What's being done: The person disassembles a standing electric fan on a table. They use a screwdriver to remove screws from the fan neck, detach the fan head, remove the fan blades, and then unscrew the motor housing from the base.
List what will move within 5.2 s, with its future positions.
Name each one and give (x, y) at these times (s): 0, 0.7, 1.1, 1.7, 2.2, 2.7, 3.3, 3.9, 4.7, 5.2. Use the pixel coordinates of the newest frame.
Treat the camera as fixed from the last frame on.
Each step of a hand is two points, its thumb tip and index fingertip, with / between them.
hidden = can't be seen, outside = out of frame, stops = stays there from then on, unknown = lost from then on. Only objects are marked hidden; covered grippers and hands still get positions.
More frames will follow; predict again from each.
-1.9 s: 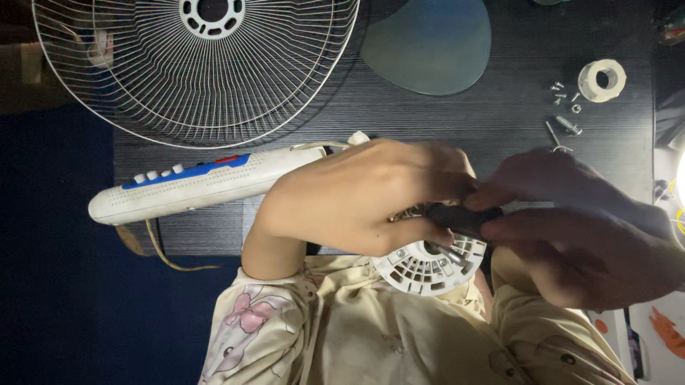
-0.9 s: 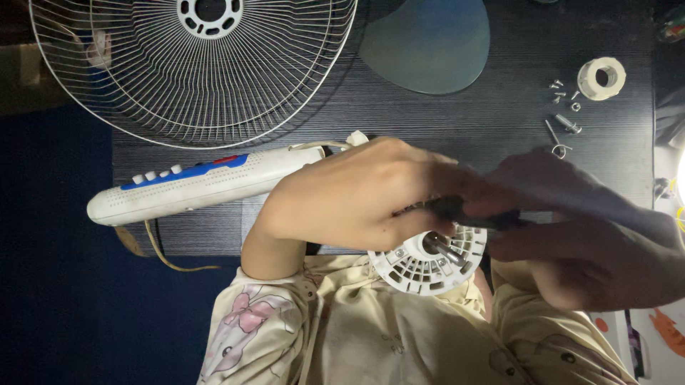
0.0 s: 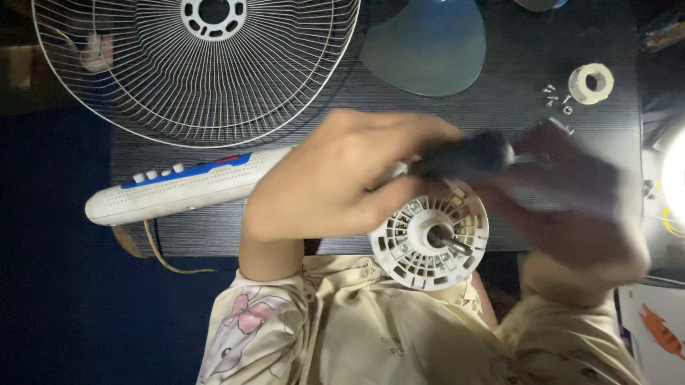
black-handled screwdriver: (449, 160) (439, 144) (435, 147) (458, 167) (456, 177) (454, 176) (469, 178) (485, 184) (484, 194) (480, 191)
white fan motor housing: (430, 233) (442, 229) (445, 229) (439, 226) (435, 231) stops
left hand: (414, 178)/(462, 131) (431, 173)/(450, 122) (435, 182)/(442, 132) (448, 198)/(466, 150) (461, 214)/(463, 170) (460, 219)/(465, 165) (463, 223)/(481, 146) (473, 222)/(504, 160) (432, 213)/(491, 165) (461, 209)/(503, 149)
right hand: (485, 190)/(489, 174) (448, 216)/(429, 199) (451, 202)/(452, 201) (467, 193)/(465, 170) (449, 211)/(445, 186) (429, 213)/(433, 196) (498, 159)/(499, 114) (513, 196)/(532, 133) (493, 203)/(519, 167) (493, 192)/(511, 170)

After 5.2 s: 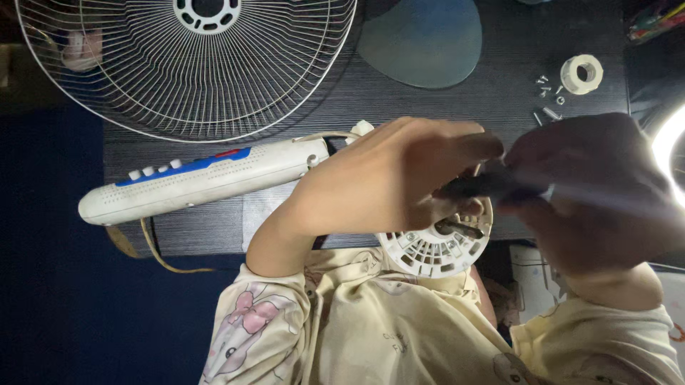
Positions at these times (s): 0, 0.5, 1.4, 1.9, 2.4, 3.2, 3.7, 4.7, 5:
black-handled screwdriver: (484, 186) (475, 146) (466, 131) (526, 140) (554, 205) (552, 202) (515, 144) (491, 114) (491, 114)
white fan motor housing: (435, 227) (427, 210) (415, 215) (423, 222) stops
left hand: (465, 205)/(507, 142) (392, 208)/(386, 161) (400, 240)/(382, 186) (398, 213)/(396, 193) (397, 194)/(390, 186) (401, 194)/(393, 189) (403, 192)/(398, 182) (394, 201)/(390, 194) (397, 192)/(392, 187)
right hand: (496, 187)/(514, 164) (510, 155)/(535, 108) (486, 112)/(516, 59) (566, 117)/(608, 78) (597, 196)/(621, 177) (590, 192)/(611, 175) (514, 112)/(548, 89) (541, 113)/(565, 92) (548, 121)/(572, 102)

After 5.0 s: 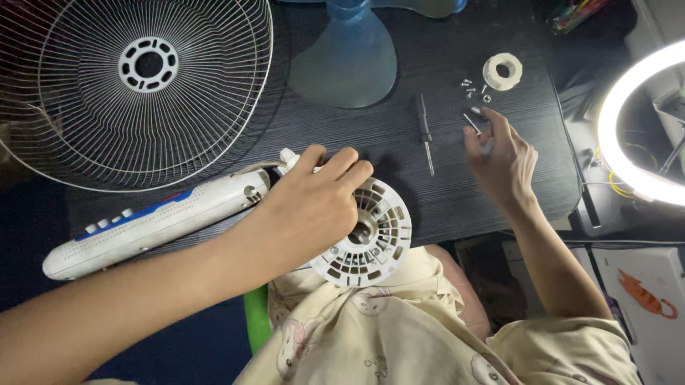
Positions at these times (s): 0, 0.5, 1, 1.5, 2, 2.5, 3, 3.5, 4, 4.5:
white fan motor housing: (360, 232) (358, 229) (360, 231) (356, 222) (358, 215) (346, 229) stops
dark-handled scissors: hidden hidden hidden hidden hidden outside (354, 88) (383, 158) (416, 181) (416, 185)
left hand: (334, 212)/(329, 208) (336, 212)/(331, 210) (336, 221)/(341, 201) (327, 213)/(336, 195) (325, 208)/(336, 191) (364, 112)/(334, 18) (329, 130)/(327, 129) (352, 184)/(345, 179) (287, 233)/(278, 210) (279, 235)/(272, 218)
right hand: (471, 130)/(486, 112) (476, 130)/(492, 112) (541, 95)/(554, 83) outside outside (550, 28)/(554, 12) (423, 102)/(413, 88) (425, 150)/(388, 132) (463, 194)/(416, 153) (459, 192)/(431, 156)

